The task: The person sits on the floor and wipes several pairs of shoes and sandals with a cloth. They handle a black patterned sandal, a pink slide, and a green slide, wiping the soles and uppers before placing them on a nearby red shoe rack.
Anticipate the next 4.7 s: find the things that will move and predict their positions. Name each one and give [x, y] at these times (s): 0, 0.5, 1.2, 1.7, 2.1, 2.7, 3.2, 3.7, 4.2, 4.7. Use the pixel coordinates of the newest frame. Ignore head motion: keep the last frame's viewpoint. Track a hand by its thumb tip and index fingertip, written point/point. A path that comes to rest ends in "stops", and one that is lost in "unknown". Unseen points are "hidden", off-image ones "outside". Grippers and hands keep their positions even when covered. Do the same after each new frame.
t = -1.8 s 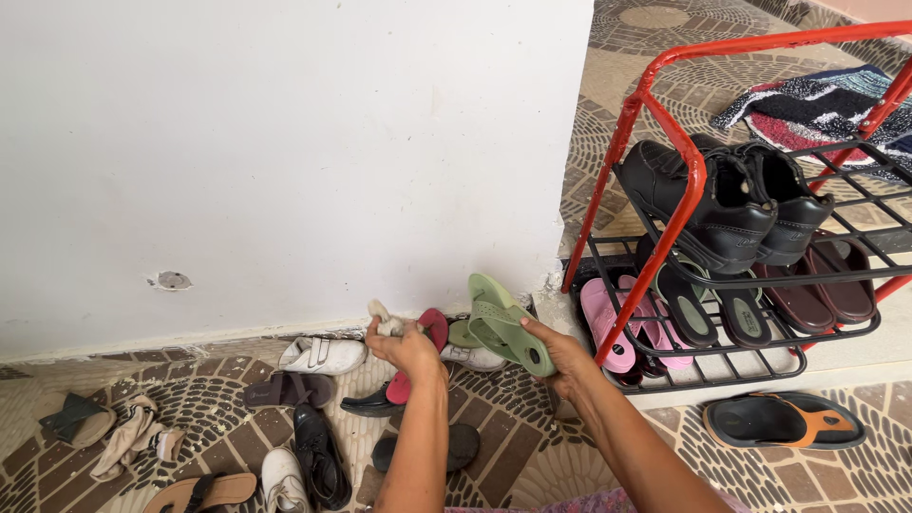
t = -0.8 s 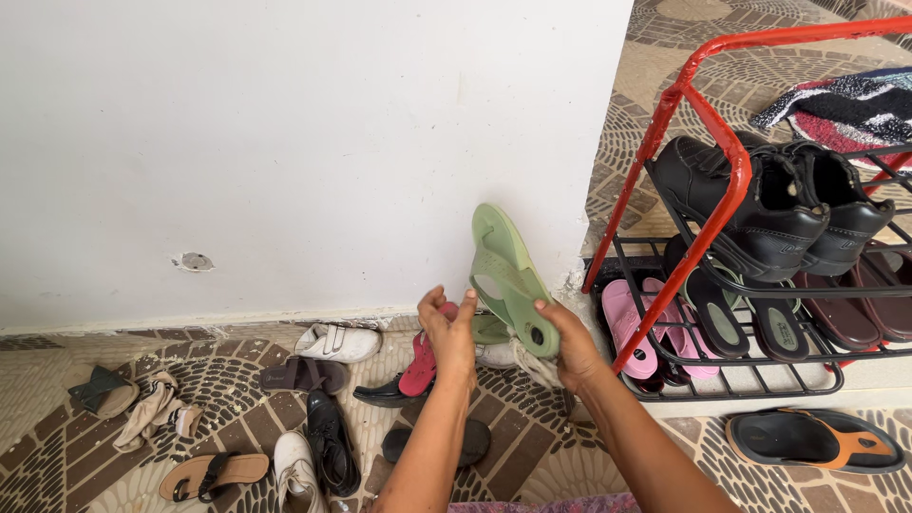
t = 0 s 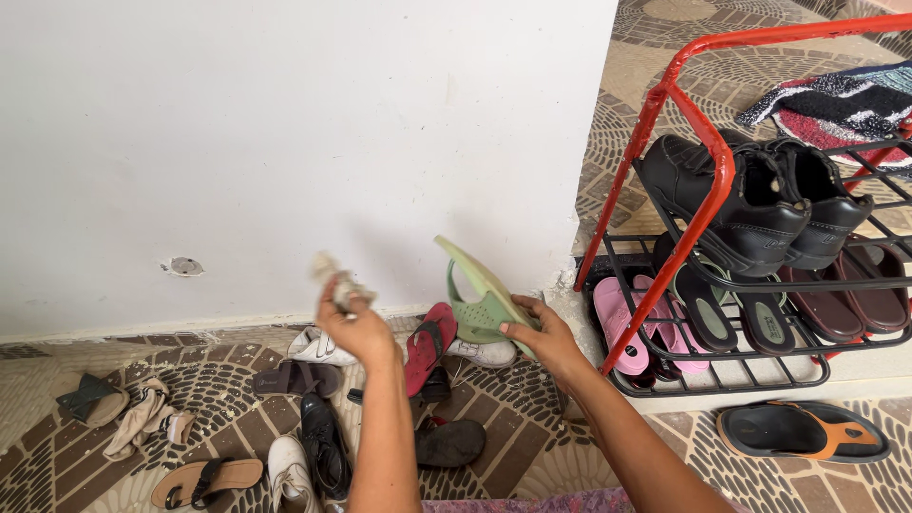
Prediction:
green flip-flop: [484, 296] [483, 318] [520, 285] [532, 266] [481, 309] [536, 281] [484, 278] [486, 327] [501, 297] [511, 342]
beige wiping cloth: [339, 282] [365, 280] [465, 369] [533, 308] [437, 281] [540, 311] [508, 302] [413, 272] [470, 314] [476, 297]
left hand: [363, 293]/[346, 276] [374, 294]/[363, 275] [449, 346]/[472, 332] [566, 347]/[543, 315] [471, 293]/[449, 263] [532, 355]/[560, 321] [504, 334]/[527, 307] [401, 296]/[407, 257] [462, 321]/[459, 291] [470, 314]/[487, 303]
right hand: [503, 327]/[514, 301] [515, 341]/[514, 320] [574, 287]/[544, 303] [562, 290]/[540, 295] [506, 329]/[495, 325] [578, 298]/[555, 302] [521, 318]/[515, 308] [536, 333]/[513, 324] [559, 304]/[526, 319] [553, 322]/[532, 337]

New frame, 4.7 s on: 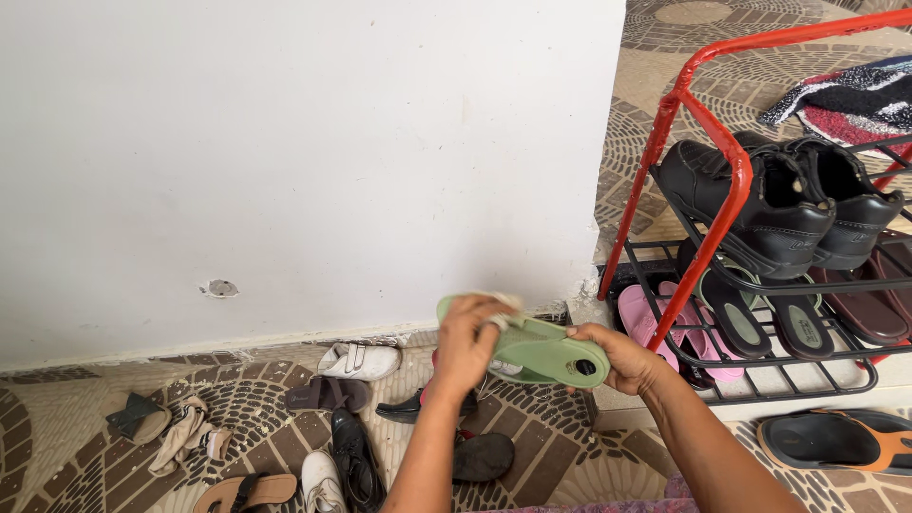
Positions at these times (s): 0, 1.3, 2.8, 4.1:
green flip-flop: [533, 349] [510, 287] [513, 314] [520, 297]
beige wiping cloth: [496, 305] [526, 311] [500, 317] [528, 313]
left hand: [491, 322]/[507, 310] [529, 353]/[549, 315] [494, 318]/[495, 305] [537, 345]/[552, 319]
right hand: [574, 328]/[553, 344] [559, 323]/[541, 308] [547, 335]/[521, 336] [554, 337]/[538, 349]

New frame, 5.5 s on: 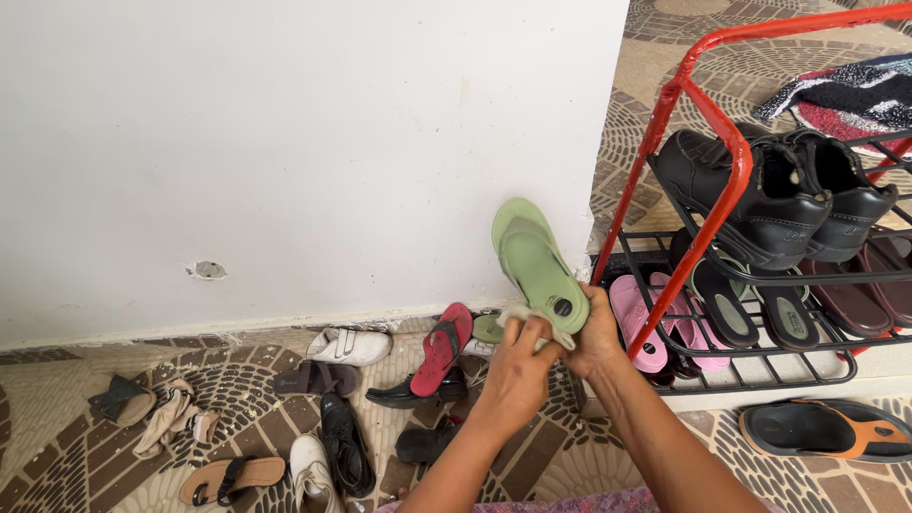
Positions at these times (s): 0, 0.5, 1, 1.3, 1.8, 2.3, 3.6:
green flip-flop: [537, 265] [485, 283] [476, 336] [459, 335] [453, 343] [460, 342] [534, 325]
beige wiping cloth: [539, 323] [423, 282] [435, 297] [415, 302] [424, 309] [431, 309] [471, 341]
left hand: [539, 358]/[560, 343] [419, 304]/[418, 284] [432, 315]/[430, 293] [405, 319]/[414, 297] [407, 331]/[425, 309] [429, 340]/[446, 318] [461, 330]/[455, 315]
right hand: [584, 284]/[545, 285] [515, 327]/[540, 272] [502, 371]/[487, 325] [498, 368]/[483, 336] [486, 381]/[470, 350] [481, 373]/[467, 340] [570, 368]/[544, 333]

